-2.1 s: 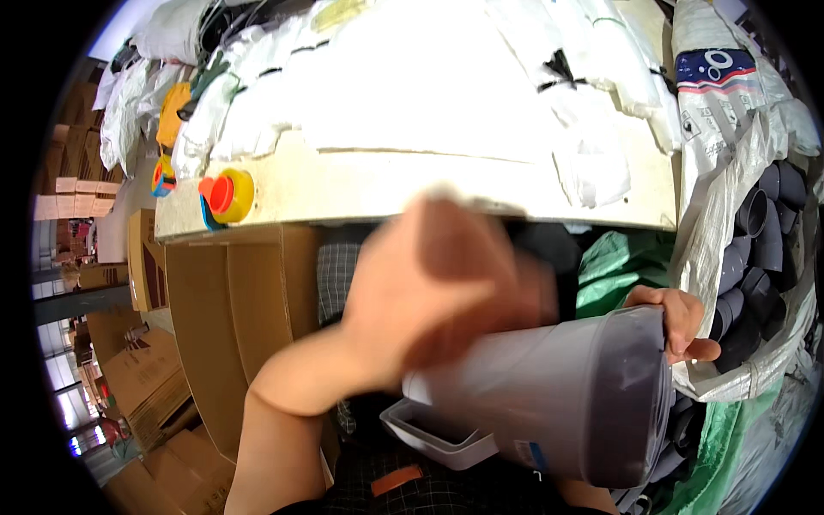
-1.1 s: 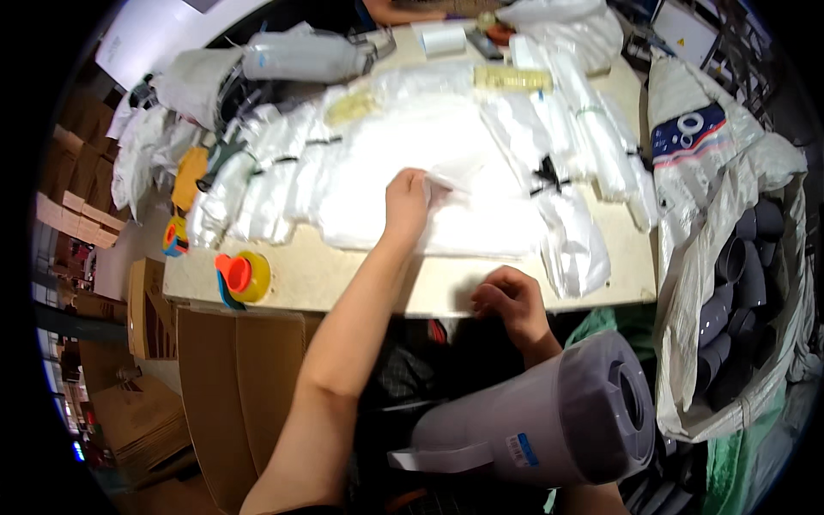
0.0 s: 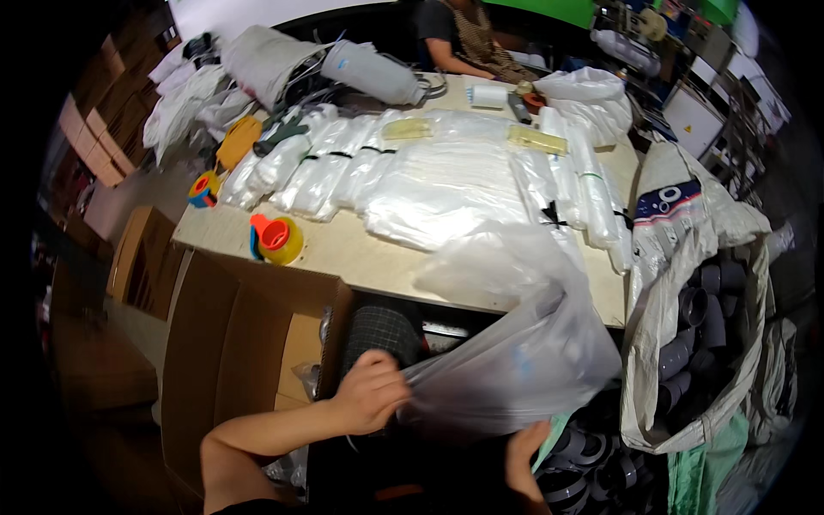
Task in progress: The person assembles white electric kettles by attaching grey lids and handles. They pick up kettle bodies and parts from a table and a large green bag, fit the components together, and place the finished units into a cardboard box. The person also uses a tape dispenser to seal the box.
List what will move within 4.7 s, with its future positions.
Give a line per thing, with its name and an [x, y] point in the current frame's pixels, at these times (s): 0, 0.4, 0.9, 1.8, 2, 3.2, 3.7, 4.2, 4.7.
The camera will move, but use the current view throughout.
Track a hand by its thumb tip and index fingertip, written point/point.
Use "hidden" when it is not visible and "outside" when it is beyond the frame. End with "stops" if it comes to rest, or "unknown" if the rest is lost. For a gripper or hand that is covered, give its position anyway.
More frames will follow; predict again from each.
grey thermos jug with dark base: [515, 380] [295, 317] [247, 439] hidden hidden hidden hidden hidden hidden
grey thermos jug body: [372, 73] [372, 73] [372, 73] [379, 74] [368, 76] [490, 282] [485, 319] [491, 366] [443, 375]
clear plastic bag: [521, 335] [298, 321] [247, 439] hidden hidden hidden hidden hidden hidden
dark grey cup-shaped lid: hidden hidden hidden hidden hidden hidden [658, 386] [601, 361] [485, 444]
left hand: [403, 410]/[401, 409] [390, 456]/[401, 443] [220, 440]/[223, 433] [376, 72]/[371, 81] [354, 76]/[356, 81] [375, 272]/[397, 267] [373, 317]/[391, 312] [372, 343]/[390, 339] [323, 296]/[356, 266]
right hand: [519, 411]/[538, 398] [335, 397]/[327, 366] [376, 404]/[369, 395] [426, 373]/[425, 356] [426, 360]/[425, 349] [636, 396]/[627, 388] [657, 398]/[654, 398] [594, 405]/[641, 361] [542, 436]/[537, 430]

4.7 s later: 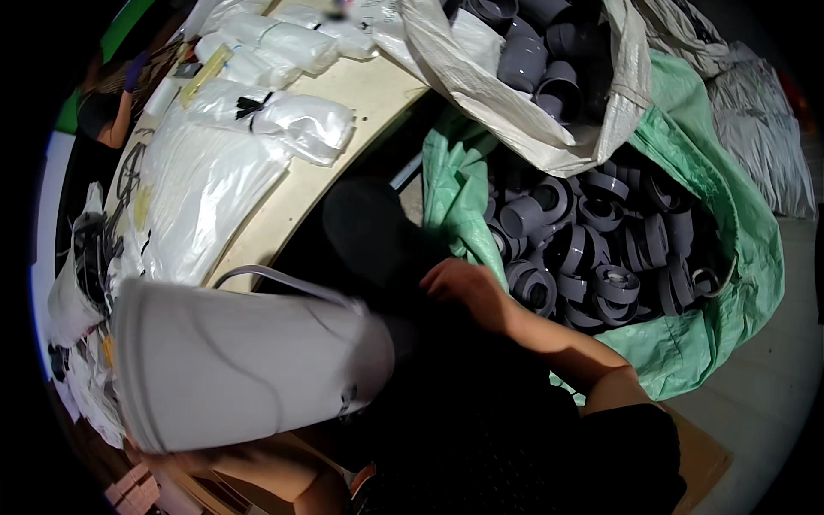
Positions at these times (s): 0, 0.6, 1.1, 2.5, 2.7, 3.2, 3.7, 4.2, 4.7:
grey thermos jug body: [251, 364] [275, 243] [120, 431] [188, 415] [204, 418] [394, 303] [317, 273] [280, 277] [370, 285]
clear plastic bag: hidden hidden hidden hidden hidden hidden [216, 190] [229, 197] [296, 148]
dark grey round base cap: hidden [541, 207] [225, 246] [262, 239] [255, 244] [466, 199] [403, 197] [425, 195] [434, 166]
left hand: [159, 413]/[153, 371] [207, 239]/[204, 182] [222, 316]/[186, 227] [202, 221]/[229, 231] [181, 240]/[229, 234] [280, 328]/[301, 333] [241, 199]/[239, 203] [237, 188]/[253, 189] [277, 238]/[273, 232]
right hand: [456, 270]/[449, 267] [551, 210]/[564, 198] [269, 265]/[286, 137] [283, 264]/[269, 208] [285, 281]/[283, 208] [476, 115]/[465, 148] [371, 93]/[357, 122] [292, 202]/[292, 187] [432, 88]/[414, 93]

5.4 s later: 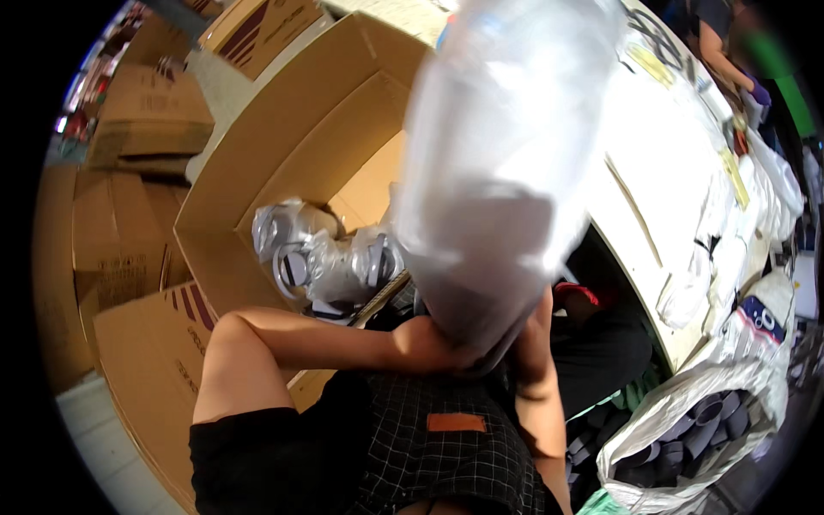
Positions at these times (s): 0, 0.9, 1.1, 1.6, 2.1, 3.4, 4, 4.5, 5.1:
large green sack of grey parts: [601, 496] [601, 496] [601, 496] [601, 496] [601, 496] outside outside outside outside
left hand: [459, 359]/[458, 348] [345, 146]/[335, 143] [437, 83]/[420, 66] [682, 298]/[686, 300] [697, 437]/[694, 452] outside outside outside outside
right hand: [502, 284]/[515, 246] [533, 344]/[537, 334] [548, 323]/[548, 313] [663, 398]/[657, 397] [547, 441]/[533, 443] outside outside outside outside

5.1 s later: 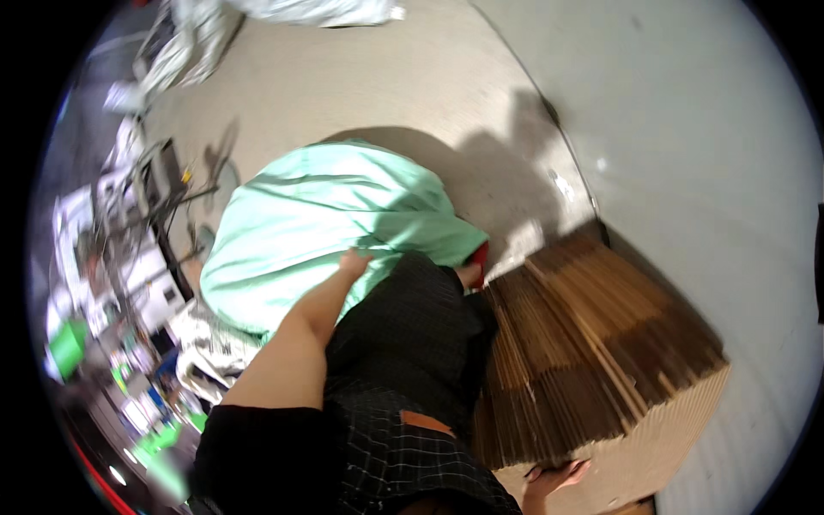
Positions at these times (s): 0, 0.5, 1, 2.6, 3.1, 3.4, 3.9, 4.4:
large green sack of grey parts: [335, 238] [317, 272] [343, 280] [346, 241] [322, 302] [344, 271] [343, 220] [364, 230]
left hand: [371, 258]/[353, 247] [348, 289]/[351, 316] [366, 297]/[386, 317] [248, 128]/[254, 128] [211, 238]/[212, 246] [244, 207]/[260, 213] [283, 164]/[303, 193] [275, 170]/[279, 171]
right hand: [543, 464]/[582, 456] [600, 262]/[610, 233] [465, 13]/[459, 13] [241, 138]/[249, 143] [202, 255]/[198, 269] [251, 215]/[260, 224] [225, 215]/[227, 227] [255, 176]/[263, 188]

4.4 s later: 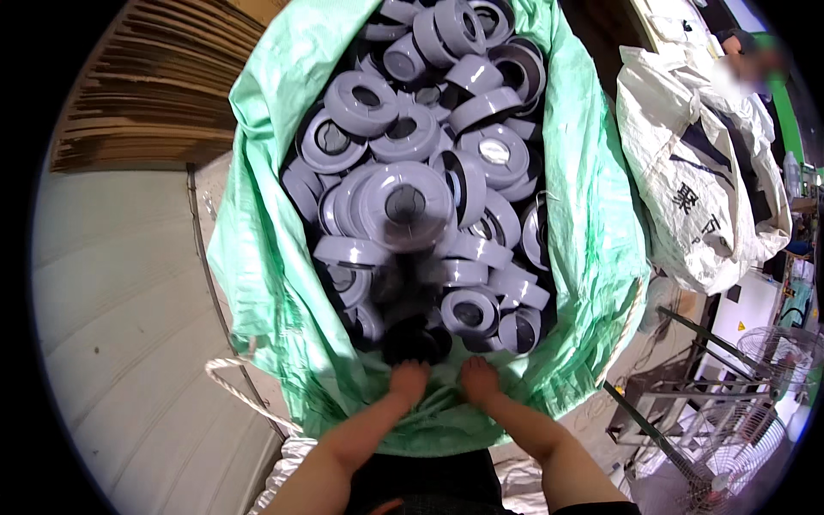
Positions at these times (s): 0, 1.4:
large green sack of grey parts: [425, 219] [462, 181]
left hand: [420, 378]/[421, 372] [417, 396]/[417, 381]
right hand: [464, 383]/[466, 362] [531, 310]/[541, 299]

